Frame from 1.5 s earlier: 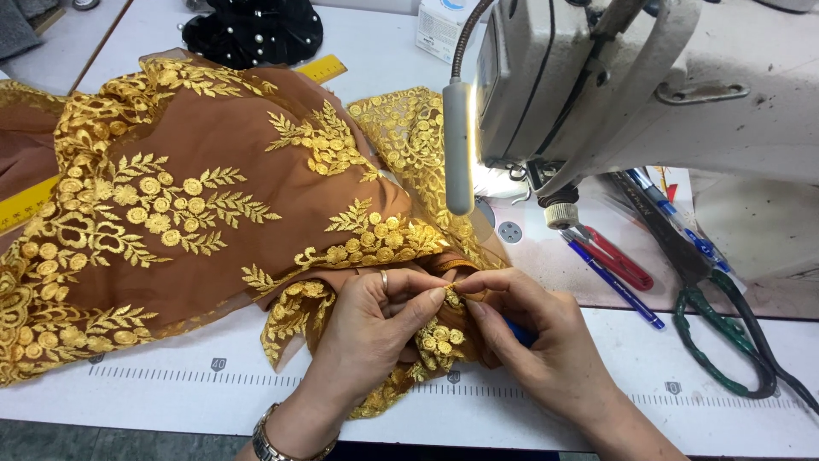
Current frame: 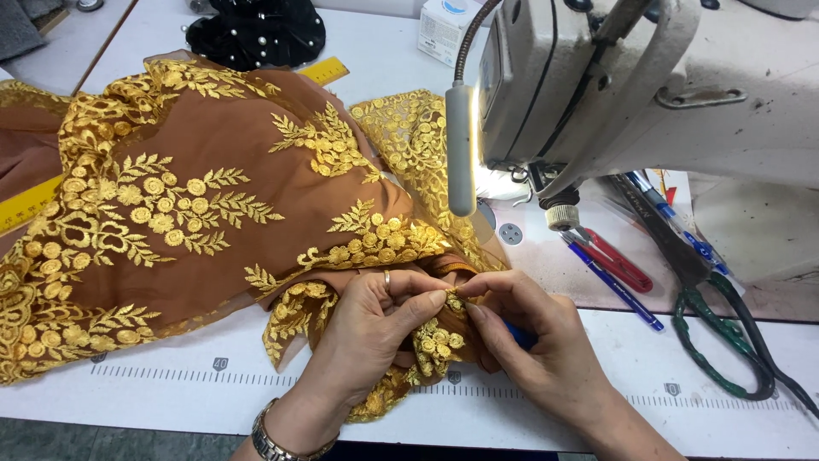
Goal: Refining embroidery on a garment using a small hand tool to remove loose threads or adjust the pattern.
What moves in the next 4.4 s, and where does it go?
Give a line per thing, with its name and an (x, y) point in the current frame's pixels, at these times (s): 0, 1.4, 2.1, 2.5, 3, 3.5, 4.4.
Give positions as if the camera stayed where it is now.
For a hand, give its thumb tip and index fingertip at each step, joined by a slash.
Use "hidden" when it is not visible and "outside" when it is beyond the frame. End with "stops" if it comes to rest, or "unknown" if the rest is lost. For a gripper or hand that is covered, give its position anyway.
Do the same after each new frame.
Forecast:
left hand: (443, 292)/(459, 294) (458, 308)/(462, 303) (450, 297)/(462, 292) stops
right hand: (473, 310)/(461, 296) (510, 287)/(485, 286) (476, 311)/(454, 287) (475, 310)/(454, 289) (473, 314)/(455, 291) (474, 309)/(456, 291) (485, 301)/(464, 291)

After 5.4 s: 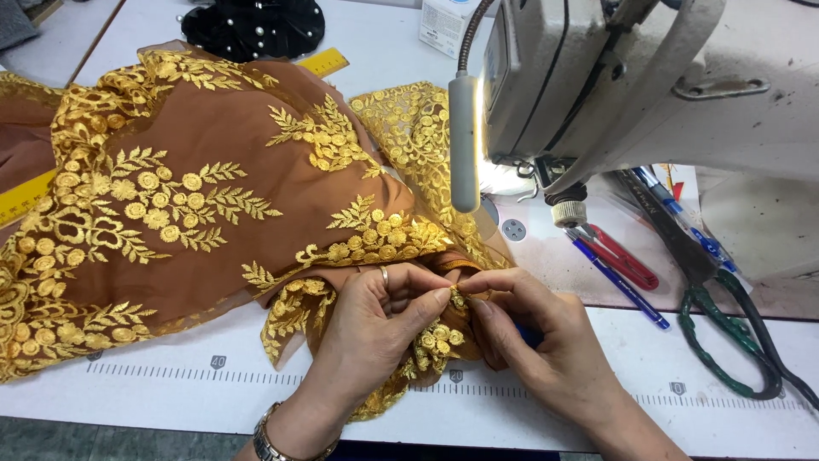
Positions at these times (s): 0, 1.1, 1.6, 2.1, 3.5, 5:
blue-handled seam ripper: (522, 330) (515, 334) (515, 334) (517, 335) (515, 335) (513, 312)
right hand: (480, 307)/(460, 288) (471, 316)/(458, 298) (470, 314)/(459, 299) (472, 317)/(461, 299) (470, 314)/(459, 299) (474, 306)/(473, 309)

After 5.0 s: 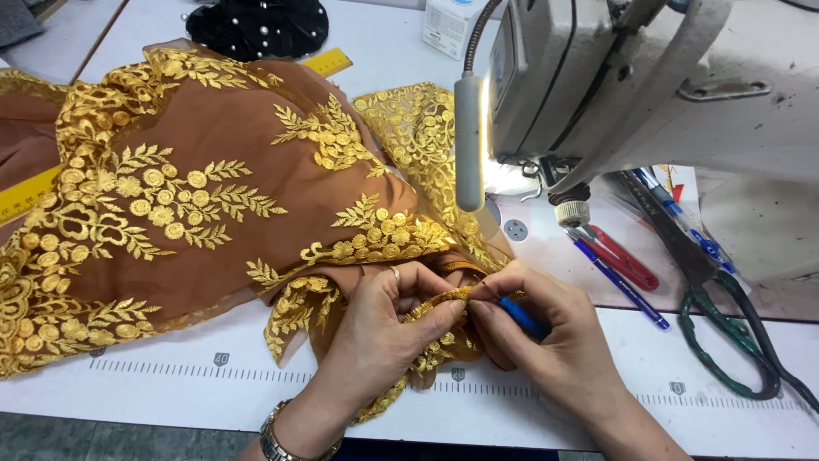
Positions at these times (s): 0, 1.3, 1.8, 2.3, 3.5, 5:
blue-handled seam ripper: (516, 311) (572, 277) (538, 301) (541, 289) (562, 317) (522, 320)
left hand: (464, 304)/(458, 298) (460, 298)/(468, 292) (457, 301)/(472, 290) (459, 316)/(452, 286) (458, 274)/(463, 268) (457, 276)/(471, 274)
right hand: (477, 304)/(476, 307) (529, 271)/(541, 287) (496, 290)/(477, 286) (499, 281)/(498, 289) (521, 289)/(488, 267) (482, 297)/(474, 279)

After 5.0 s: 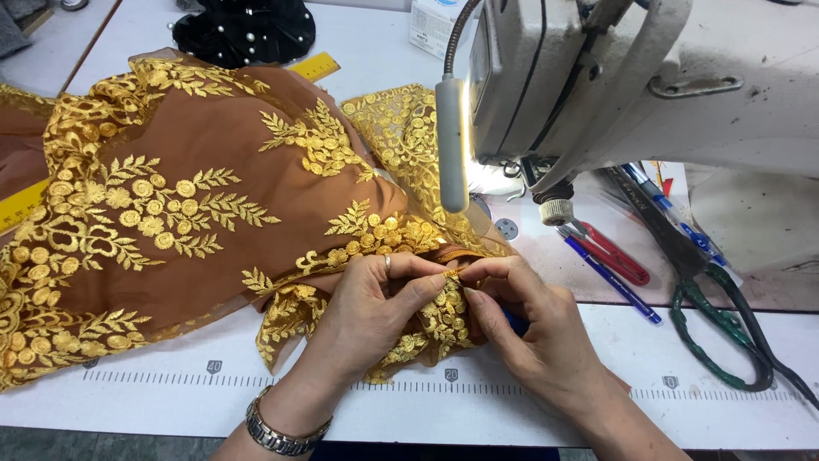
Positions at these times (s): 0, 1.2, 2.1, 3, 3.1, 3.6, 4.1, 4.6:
blue-handled seam ripper: (512, 320) (507, 324) (531, 320) (512, 323) stops
right hand: (472, 298)/(463, 280) (469, 304)/(451, 276) (488, 290)/(473, 273) (471, 305)/(457, 276) stops

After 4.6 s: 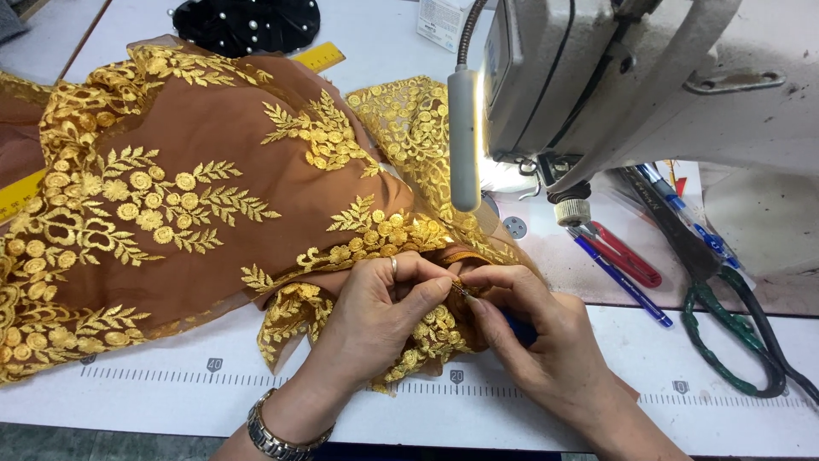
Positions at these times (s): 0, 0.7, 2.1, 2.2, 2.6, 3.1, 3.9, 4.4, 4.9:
blue-handled seam ripper: (516, 325) (527, 325) (549, 303) (538, 305) (536, 294) (584, 276) (549, 306) (525, 327) (523, 326)
left hand: (451, 281)/(464, 287) (463, 300)/(468, 300) (456, 301)/(459, 298) (458, 301)/(457, 298) (467, 310)/(456, 309) (462, 300)/(455, 294) (457, 290)/(457, 289) (455, 288)/(461, 284) (453, 289)/(463, 285)
right hand: (476, 308)/(464, 281) (483, 301)/(459, 286) (492, 302)/(492, 294) (492, 302)/(505, 296) (518, 296)/(514, 288) (537, 264)/(543, 271) (558, 278)/(509, 255) (479, 304)/(464, 282) (478, 304)/(467, 285)

